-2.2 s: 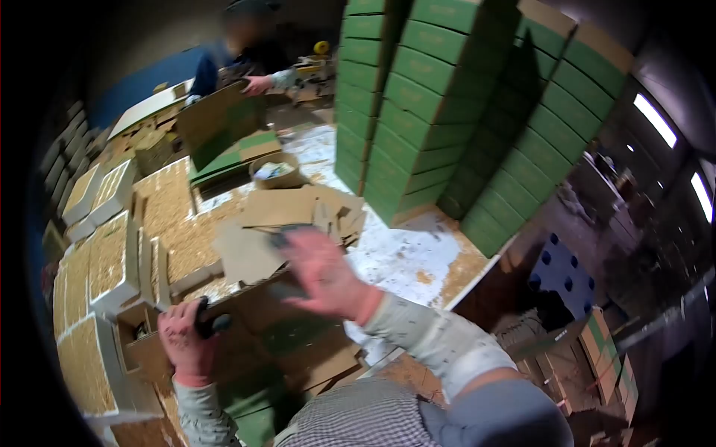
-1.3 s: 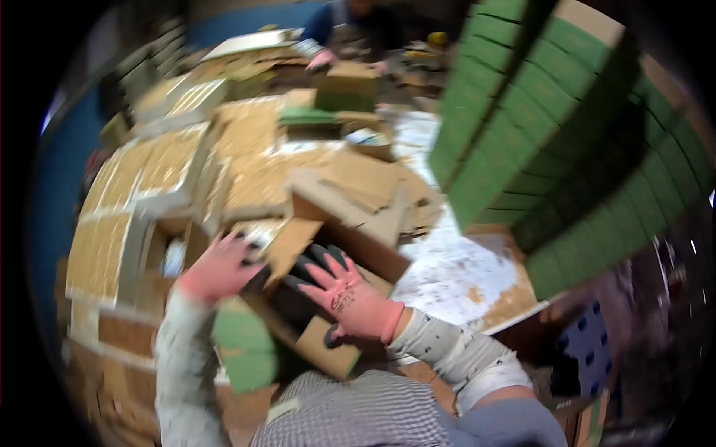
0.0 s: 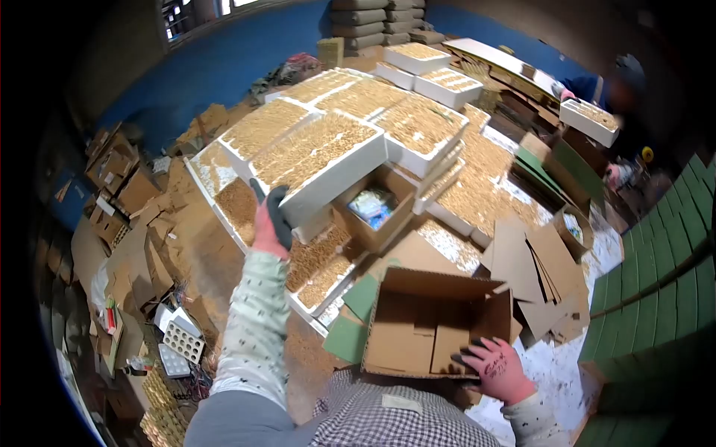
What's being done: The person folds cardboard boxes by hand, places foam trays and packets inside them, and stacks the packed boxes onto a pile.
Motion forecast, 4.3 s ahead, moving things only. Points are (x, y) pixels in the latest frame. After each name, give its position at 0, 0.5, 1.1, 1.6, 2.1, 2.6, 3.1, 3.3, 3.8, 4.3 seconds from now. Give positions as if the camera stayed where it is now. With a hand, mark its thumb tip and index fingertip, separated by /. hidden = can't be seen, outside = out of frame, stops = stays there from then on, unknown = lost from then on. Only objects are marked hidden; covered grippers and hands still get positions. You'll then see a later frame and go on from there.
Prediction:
green and brown cardboard box: (436, 326) (430, 395) (454, 330) (479, 384) (479, 384) (479, 384) (479, 384) (479, 384) (453, 356) (560, 393)
green and brown cardboard box: (352, 318) (352, 318) (352, 318) (352, 318) (352, 318) (352, 318) (352, 318) (352, 318) (352, 318) (453, 331)
filled white foam tray: (317, 160) (483, 318) (434, 329) (438, 326) hidden hidden hidden hidden hidden hidden
cardboard divider sheet: hidden hidden (526, 264) (515, 248) (431, 329) (445, 349) (445, 349) (445, 349) (437, 352) (564, 391)
brown cardboard sheet: hidden hidden hidden (517, 252) (430, 310) (459, 268) (449, 243) (514, 177) (518, 200) (518, 200)
small colorful packet: hidden hidden (379, 202) (375, 182) hidden hidden hidden hidden hidden hidden
left hand: (288, 202)/(283, 189) (403, 322)/(401, 279) (373, 216)/(367, 197) (376, 207)/(371, 184) (407, 338)/(431, 312) (393, 309)/(412, 268) (364, 300)/(372, 267) (363, 328)/(367, 268) (411, 348)/(409, 303) (460, 302)/(476, 267)
right hand: (466, 387)/(461, 354) (530, 370)/(542, 344) (474, 349)/(478, 341) (521, 285)/(515, 273) (497, 358)/(503, 339) (488, 351)/(509, 318) (539, 265)/(546, 241) (550, 314)/(560, 296) (479, 379)/(494, 361) (539, 438)/(543, 434)

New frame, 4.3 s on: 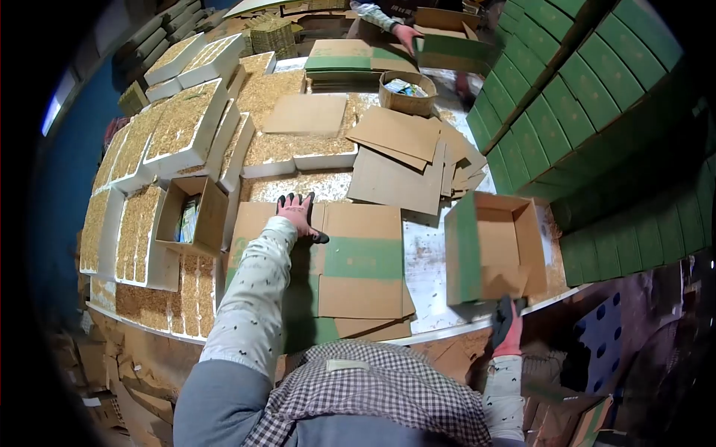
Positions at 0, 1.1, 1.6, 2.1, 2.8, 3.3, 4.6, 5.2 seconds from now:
green and brown cardboard box: (324, 268) (306, 270) (301, 309) (283, 264) (283, 297) (283, 297) (283, 297) (305, 266)
filled white foam tray: (140, 235) (140, 235) (140, 235) (140, 235) (210, 207) (293, 261) hidden hidden
left hand: (317, 235)/(309, 194) (266, 264)/(249, 254) (234, 272)/(222, 254) (149, 271)/(135, 284) (165, 297)/(169, 282) (229, 290)/(203, 260) (283, 295)/(277, 268) (277, 301)/(251, 273)
right hand: (509, 303)/(513, 296) (341, 319)/(313, 270) (374, 249)/(371, 231) (347, 305)/(339, 286) (339, 254)/(317, 210) (350, 274)/(346, 254) (355, 304)/(353, 302) (353, 250)/(365, 230)

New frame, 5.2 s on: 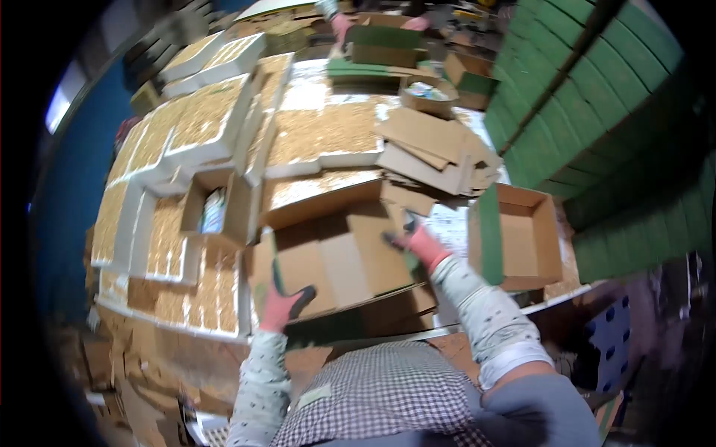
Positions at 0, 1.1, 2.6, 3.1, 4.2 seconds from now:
green and brown cardboard box: (336, 257) (547, 232) stops
green and brown cardboard box: (358, 318) (367, 278) (337, 285) (335, 243) (340, 249)
filled white foam tray: (166, 237) (166, 237) (166, 237) (166, 237) (215, 181)
cardboard divider sheet: (341, 266) (558, 244) stops
left hand: (304, 292)/(277, 265) (337, 243)/(324, 217) (290, 228)/(272, 214) (203, 285)/(189, 280) (182, 284)/(185, 273)
right hand: (385, 241)/(394, 223) (587, 275)/(608, 278) (366, 242)/(364, 218) (390, 286)/(388, 267) (391, 242)/(366, 198)

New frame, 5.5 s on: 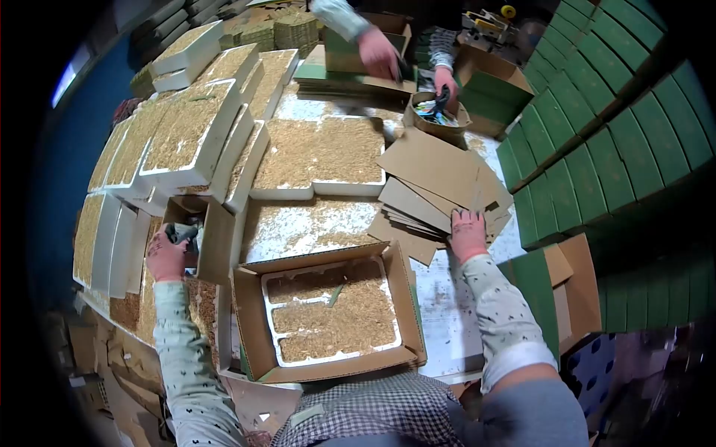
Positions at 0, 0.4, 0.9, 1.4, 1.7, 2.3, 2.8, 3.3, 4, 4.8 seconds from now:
green and brown cardboard box: (327, 313) (327, 313) (327, 313) (346, 336) (588, 323) (587, 305) (582, 301) stops
green and brown cardboard box: (250, 356) (250, 356) (250, 356) (250, 356) (250, 356) (250, 356) (379, 331) (320, 382) (336, 362) (361, 352)
cardboard divider sheet: (425, 207) (432, 234) (327, 341) (336, 341) (589, 330) (593, 312) (619, 377) hidden hidden hidden
small colorful packet: (181, 232) (332, 359) hidden hidden hidden hidden hidden hidden hidden hidden
left hand: (182, 242)/(166, 229) (286, 357)/(258, 315) (252, 373)/(225, 321) (301, 341)/(289, 310) (502, 275)/(504, 246) (468, 278)/(478, 251) (349, 297)/(345, 265) (339, 364)/(338, 340) (338, 444)/(354, 445) (325, 301)/(297, 273)
right hand: (450, 232)/(455, 217) (477, 234)/(469, 226) (415, 304)/(416, 291) (395, 374)/(431, 324) (586, 397)/(603, 372) (594, 325)/(600, 323) (509, 394)/(553, 366) (399, 355)/(397, 307) (367, 293)/(395, 231) (403, 313)/(411, 277)

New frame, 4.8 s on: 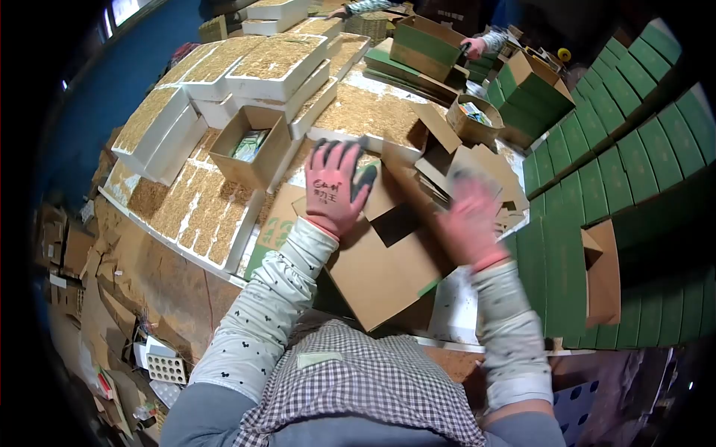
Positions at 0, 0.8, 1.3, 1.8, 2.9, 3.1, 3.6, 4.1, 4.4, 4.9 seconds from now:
green and brown cardboard box: (380, 246) (372, 236) (369, 232) (372, 232) (355, 244) (355, 241) (360, 246) (360, 246) (360, 246) (348, 237)
filled white foam tray: (218, 226) (218, 226) (219, 226) (190, 240) (351, 244) (354, 244) (354, 244) (354, 244) hidden hidden
small cardboard box of packets: (251, 146) (251, 146) (251, 146) (251, 146) (251, 146) (240, 162) (219, 210) stops
cardboard divider sheet: hidden hidden hidden (458, 173) (458, 173) (458, 173) (456, 166) (496, 135) (360, 214) (339, 250)
left hand: (369, 183)/(357, 151) (215, 257)/(199, 264) (214, 258)/(199, 264) (180, 285)/(183, 276) (257, 180)/(245, 151) (241, 202)/(238, 178) (207, 220)/(196, 211) (212, 196)/(201, 178) (338, 285)/(353, 244) (290, 263)/(271, 207)
right hand: (425, 219)/(439, 187) (401, 289)/(398, 270) (397, 288)/(391, 271) (398, 287)/(390, 267) (405, 261)/(418, 234) (422, 227)/(433, 200) (463, 207)/(470, 178) (515, 169)/(523, 158) (416, 259)/(400, 251) (407, 243)/(408, 232)

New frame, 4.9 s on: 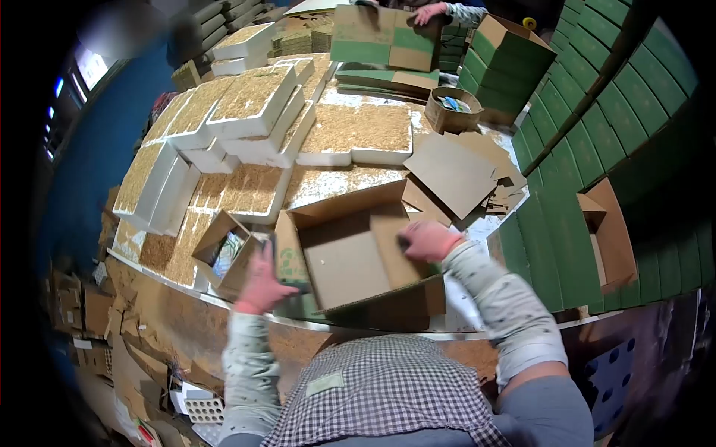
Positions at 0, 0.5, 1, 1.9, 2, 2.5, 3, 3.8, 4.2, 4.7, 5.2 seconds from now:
green and brown cardboard box: (352, 251) (422, 270) (602, 219) (613, 214) stops
green and brown cardboard box: (364, 311) (364, 311) (364, 311) (359, 272) (353, 272) (340, 260) (360, 253) (363, 218) (369, 228) (358, 242) (358, 242)
filled white foam tray: (253, 98) (253, 98) (253, 98) (253, 98) (253, 98) (253, 98) (253, 98) (253, 98) (253, 99) (331, 168) (364, 228)
cardboard divider sheet: (347, 266) (408, 276) (604, 211) hidden hidden hidden hidden hidden hidden hidden hidden
left hand: (303, 287)/(274, 238) (367, 252)/(362, 224) (535, 193)/(536, 175) (351, 237)/(348, 206) (352, 243)/(349, 213) (353, 273)/(351, 242) (314, 240)/(308, 215) (268, 221)/(290, 218) (252, 109)/(227, 142) (259, 223)/(262, 213) (304, 257)/(285, 223)
right hand: (410, 246)/(410, 235) (470, 302)/(506, 263) (597, 305)/(616, 295) (417, 275)/(423, 217) (400, 274)/(399, 217) (408, 247)/(415, 207) (400, 295)/(376, 232) (414, 279)/(418, 253) (401, 284)/(409, 266) (435, 203)/(410, 183) (429, 255)/(427, 240)

